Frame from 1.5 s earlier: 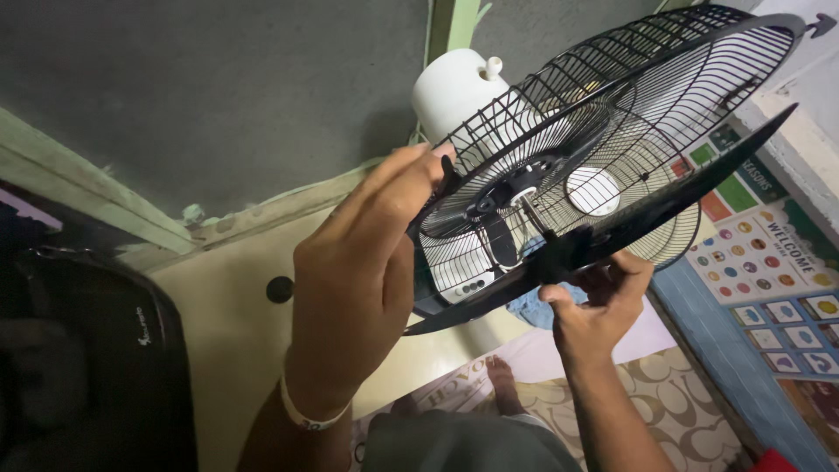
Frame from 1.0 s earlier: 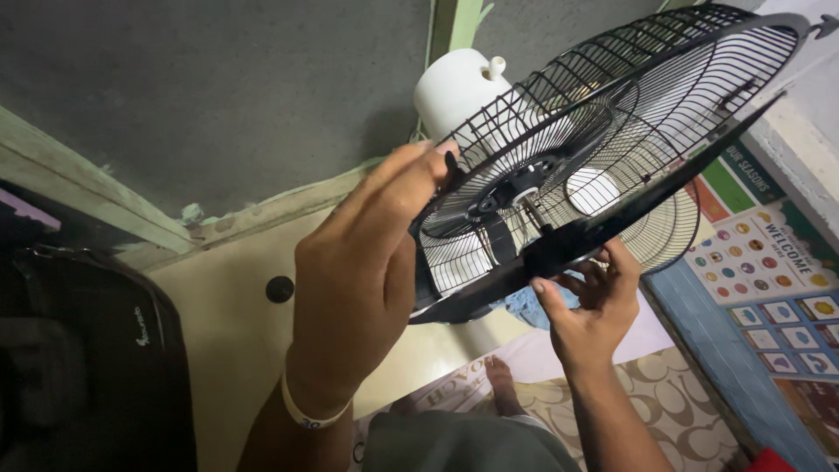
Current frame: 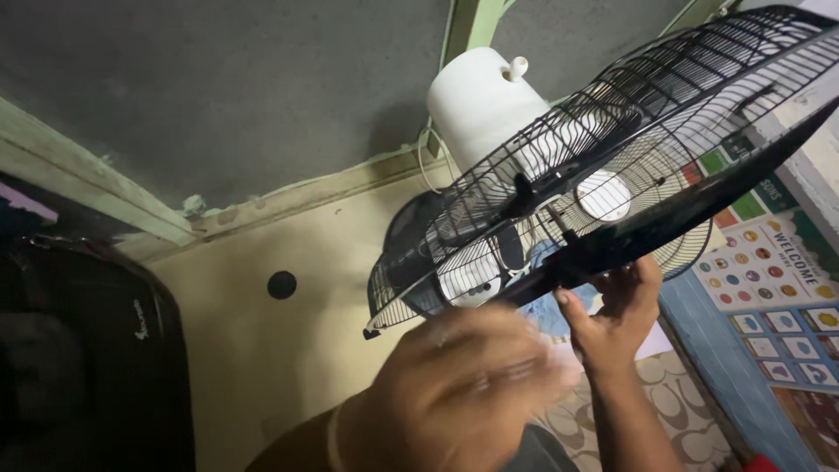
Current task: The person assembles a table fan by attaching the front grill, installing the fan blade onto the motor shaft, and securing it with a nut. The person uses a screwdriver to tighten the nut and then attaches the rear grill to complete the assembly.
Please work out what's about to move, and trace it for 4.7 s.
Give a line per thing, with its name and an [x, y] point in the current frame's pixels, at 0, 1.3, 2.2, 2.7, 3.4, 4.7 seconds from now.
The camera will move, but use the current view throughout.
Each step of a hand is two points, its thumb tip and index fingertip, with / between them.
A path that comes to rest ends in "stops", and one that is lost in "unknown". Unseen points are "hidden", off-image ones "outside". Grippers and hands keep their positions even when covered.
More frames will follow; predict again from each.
white fan head with black wire rear grill: [551, 186] [551, 186] [551, 186] [551, 186] [559, 171] [556, 180]
left hand: [531, 389]/[562, 370] [557, 232]/[568, 218] [548, 212]/[571, 212] [521, 294]/[528, 262] [491, 313]/[474, 145] [404, 292]/[474, 195]
right hand: [558, 290]/[626, 242] [566, 281]/[615, 244] [571, 278]/[626, 244] [565, 281]/[619, 243] stops

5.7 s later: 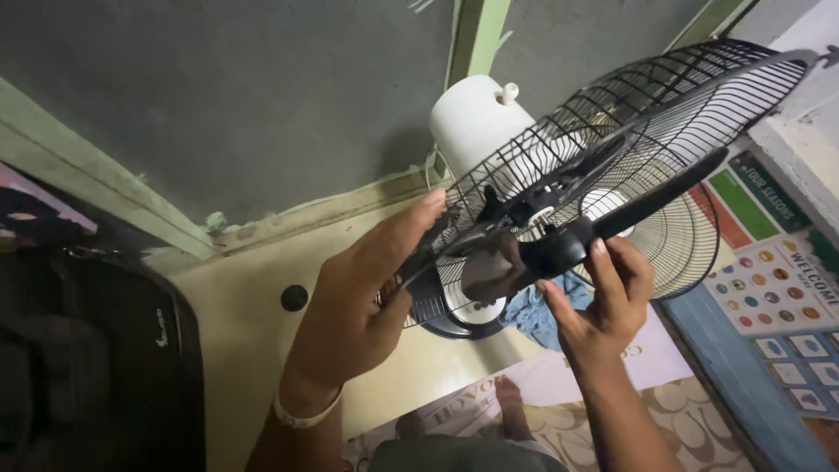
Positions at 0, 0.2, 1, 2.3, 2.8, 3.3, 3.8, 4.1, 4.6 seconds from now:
black three-blade fan propeller: [561, 249] [553, 246] [524, 238] [468, 232] stops
round black blade nut: [294, 298] [294, 298] hidden [228, 340] [234, 324] [235, 331] [185, 394] [188, 460] [457, 352]
white fan head with black wire rear grill: [540, 194] [535, 193] [507, 187] [465, 182] stops
left hand: [396, 287]/[432, 199] [388, 279]/[419, 193] [388, 272]/[376, 185] [244, 373]/[218, 361] [244, 332]/[221, 320] [244, 337]/[230, 327] [205, 401]/[179, 385] [220, 467]/[165, 450] [438, 387]/[422, 339]
right hand: [539, 277]/[594, 242] [535, 287]/[599, 249] [528, 297]/[579, 260] [260, 347]/[235, 327] [250, 331]/[237, 312] [249, 335]/[237, 318] [215, 396]/[186, 376] [235, 463]/[203, 436] [463, 386]/[483, 349]

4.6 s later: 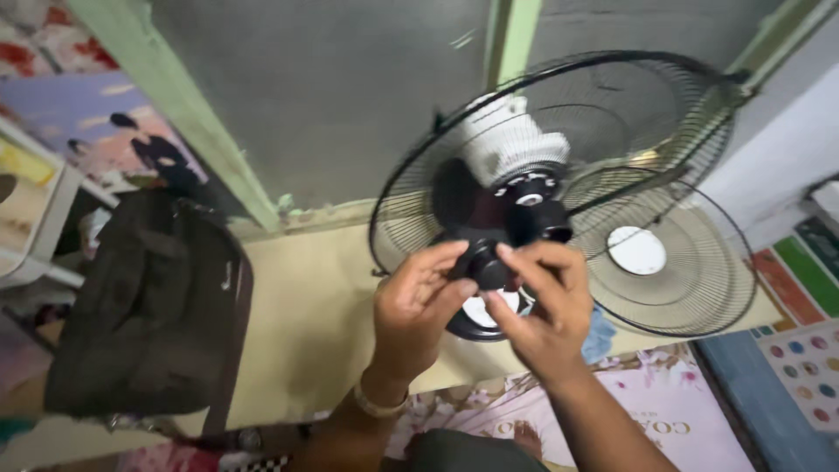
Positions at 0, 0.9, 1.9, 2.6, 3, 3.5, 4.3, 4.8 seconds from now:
black three-blade fan propeller: [535, 220] [535, 220] [562, 237] [559, 233] [551, 233] stops
round black blade nut: [486, 265] [715, 188] [655, 232] [573, 250] [568, 247] [561, 244] [559, 241] [568, 241]
left hand: [468, 285]/[462, 248] [700, 232]/[712, 197] [615, 229]/[620, 192] [524, 274]/[517, 265] [531, 268]/[532, 268] [531, 258]/[527, 258] [529, 257]/[527, 247] [535, 257]/[530, 256]
right hand: [487, 292]/[507, 252] [688, 221]/[722, 170] [667, 256]/[671, 206] [560, 271]/[581, 250] [557, 263]/[576, 245] [551, 262]/[570, 242] [547, 253]/[576, 243] [558, 251]/[584, 239]

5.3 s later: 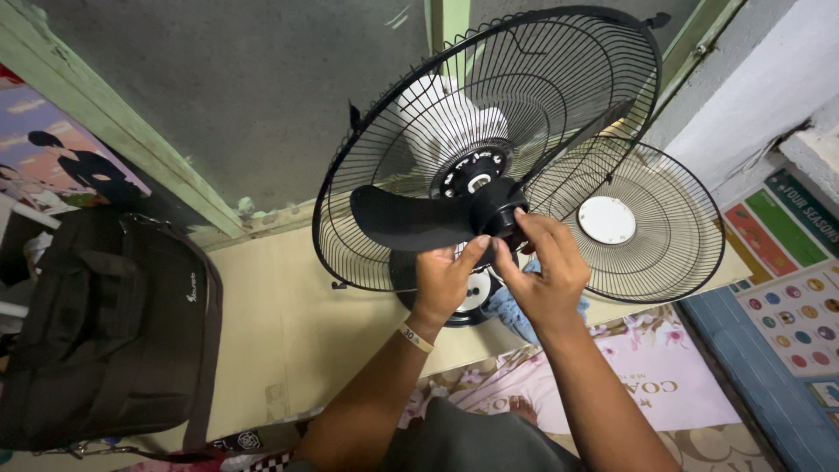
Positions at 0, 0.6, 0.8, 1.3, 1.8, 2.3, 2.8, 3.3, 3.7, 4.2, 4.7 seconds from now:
right hand: [498, 239]/[519, 215] [503, 231]/[520, 216] [509, 226]/[524, 220] [501, 236]/[517, 217] [503, 230]/[519, 214] [520, 222]/[526, 221] [499, 239]/[522, 213] [508, 227]/[523, 233] [512, 226]/[526, 235] [508, 225]/[522, 232] [498, 234]/[523, 221]

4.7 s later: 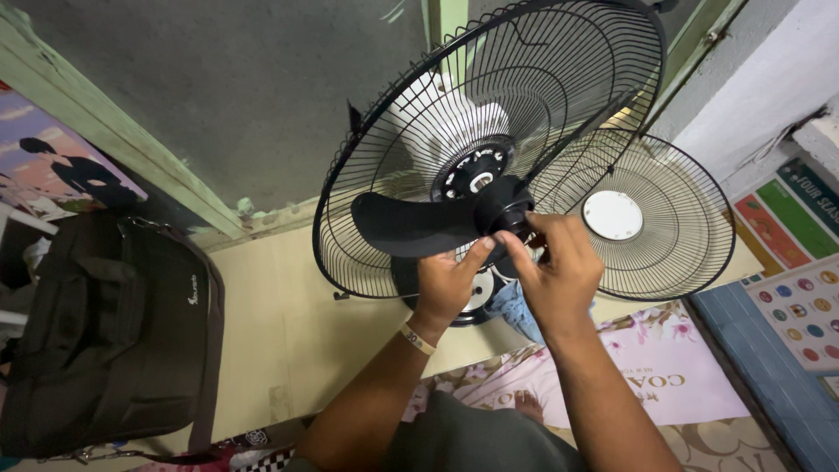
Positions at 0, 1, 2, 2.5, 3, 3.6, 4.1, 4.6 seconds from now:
right hand: [504, 232]/[530, 218] [503, 250]/[496, 226] [514, 222]/[527, 209] [502, 233]/[530, 211] [508, 221]/[534, 222] [534, 209]/[538, 209] [515, 241]/[526, 211] [512, 225]/[531, 233]

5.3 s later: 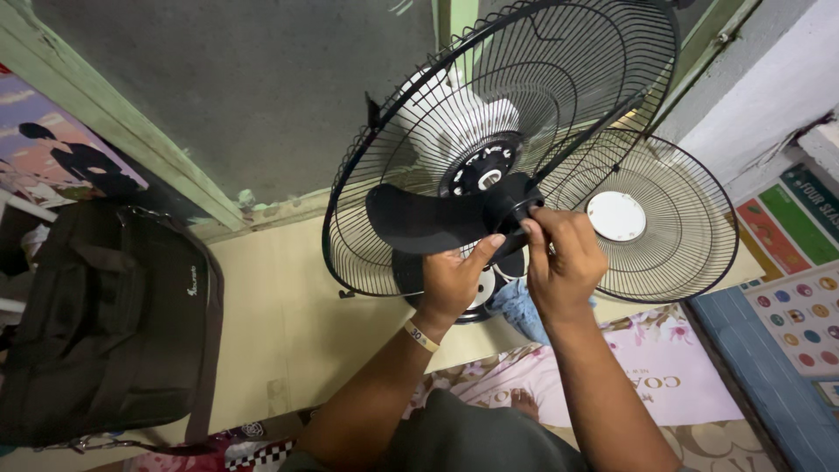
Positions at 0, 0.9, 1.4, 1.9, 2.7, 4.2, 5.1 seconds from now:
right hand: [523, 217]/[536, 211] [520, 216]/[542, 238] [520, 217]/[536, 237] [538, 207]/[536, 228] [522, 218]/[544, 225] [516, 234]/[531, 213] [541, 205]/[540, 230]

